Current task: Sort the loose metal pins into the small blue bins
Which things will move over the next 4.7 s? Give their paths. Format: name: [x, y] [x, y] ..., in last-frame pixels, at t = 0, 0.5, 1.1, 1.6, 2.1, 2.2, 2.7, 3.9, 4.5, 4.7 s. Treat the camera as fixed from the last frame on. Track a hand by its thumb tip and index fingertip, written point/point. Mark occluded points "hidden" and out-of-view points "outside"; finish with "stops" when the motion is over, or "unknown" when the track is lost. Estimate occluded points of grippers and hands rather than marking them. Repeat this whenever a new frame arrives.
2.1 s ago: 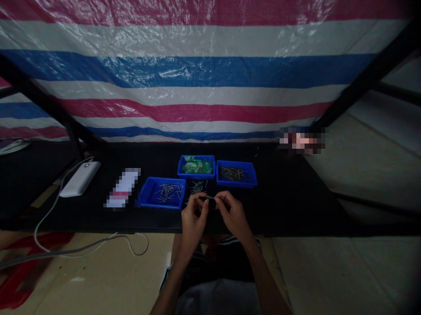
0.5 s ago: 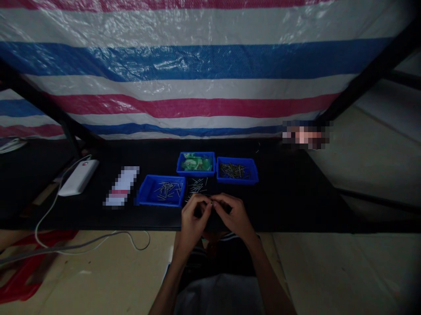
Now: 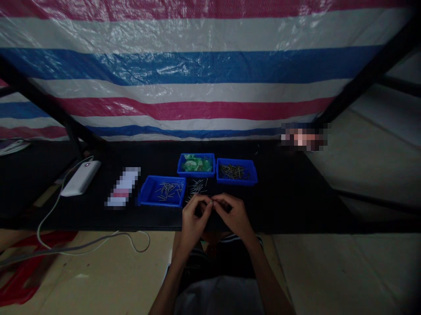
right hand: [214, 202]/[210, 202] [213, 202]/[210, 202] [214, 202]/[211, 201] [217, 197]/[215, 198] [191, 184]/[190, 185] [203, 187]/[201, 187] [217, 206]/[216, 206] [215, 203]/[211, 202] stops

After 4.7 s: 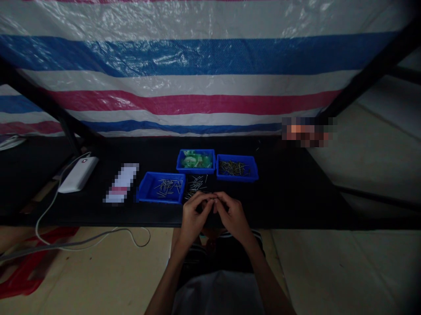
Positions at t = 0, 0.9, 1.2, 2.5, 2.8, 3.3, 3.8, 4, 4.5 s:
thin metal pin: [215, 199] [212, 199] [212, 200] [212, 199] [206, 197] [192, 184] hidden hidden hidden
right hand: [216, 199]/[210, 199] [213, 201]/[211, 198] [213, 201]/[212, 197] [214, 203]/[213, 195] [209, 200]/[206, 199] [196, 186]/[190, 185] [170, 187]/[168, 189] [168, 188]/[164, 191] [170, 185]/[168, 184]

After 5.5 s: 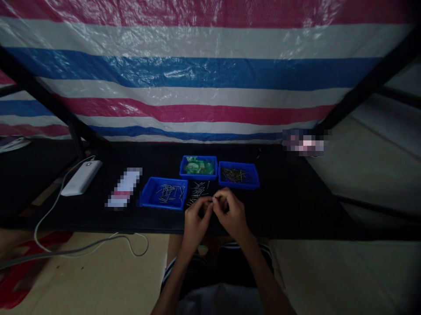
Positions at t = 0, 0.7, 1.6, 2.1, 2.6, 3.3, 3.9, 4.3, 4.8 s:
thin metal pin: [213, 199] [214, 204] [213, 205] [232, 180] hidden hidden hidden hidden hidden
thin metal pin: hidden hidden hidden hidden hidden [171, 185] [213, 201] stops
right hand: [216, 199]/[215, 198] [216, 207]/[216, 202] [217, 207]/[215, 206] [234, 181]/[235, 180] [164, 191]/[164, 192] [173, 187]/[172, 186] [216, 203]/[214, 202] stops

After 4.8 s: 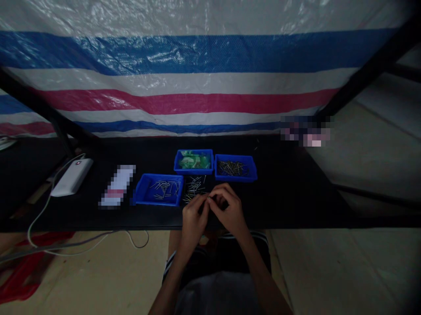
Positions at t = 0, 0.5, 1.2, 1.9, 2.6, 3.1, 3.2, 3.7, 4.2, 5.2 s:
thin metal pin: [208, 197] [208, 198] [220, 183] hidden hidden hidden hidden hidden hidden hidden
left hand: [208, 200]/[215, 195] [208, 201]/[215, 195] [210, 199]/[215, 196] [204, 201]/[209, 206] [207, 199]/[209, 194] [210, 202]/[214, 200] stops
right hand: [212, 199]/[210, 198] [212, 200]/[210, 198] [226, 180]/[226, 178] [210, 195]/[208, 190] [212, 197]/[211, 197] [214, 200]/[213, 201] stops

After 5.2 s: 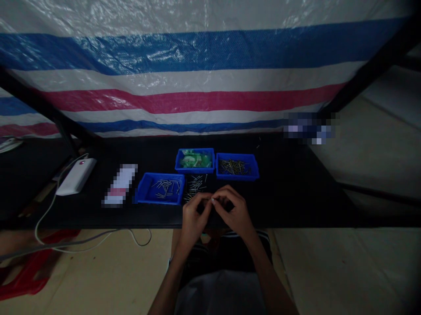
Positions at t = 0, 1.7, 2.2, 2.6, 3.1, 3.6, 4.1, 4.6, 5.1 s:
thin metal pin: [212, 199] [177, 184] hidden hidden hidden hidden hidden hidden hidden
right hand: [215, 200]/[212, 199] [183, 188]/[175, 184] [213, 193]/[209, 189] [207, 198]/[203, 196] [218, 200]/[217, 199] [212, 201]/[211, 199] stops

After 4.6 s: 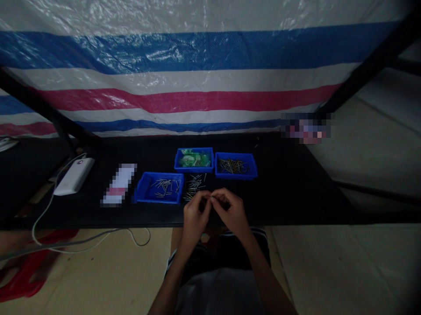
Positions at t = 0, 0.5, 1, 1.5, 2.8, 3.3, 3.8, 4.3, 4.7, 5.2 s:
right hand: [213, 199]/[211, 198] [213, 199]/[211, 197] [213, 199]/[211, 198] [213, 200]/[211, 199] [206, 190]/[204, 189] [216, 195]/[215, 197] [214, 196]/[210, 194] stops

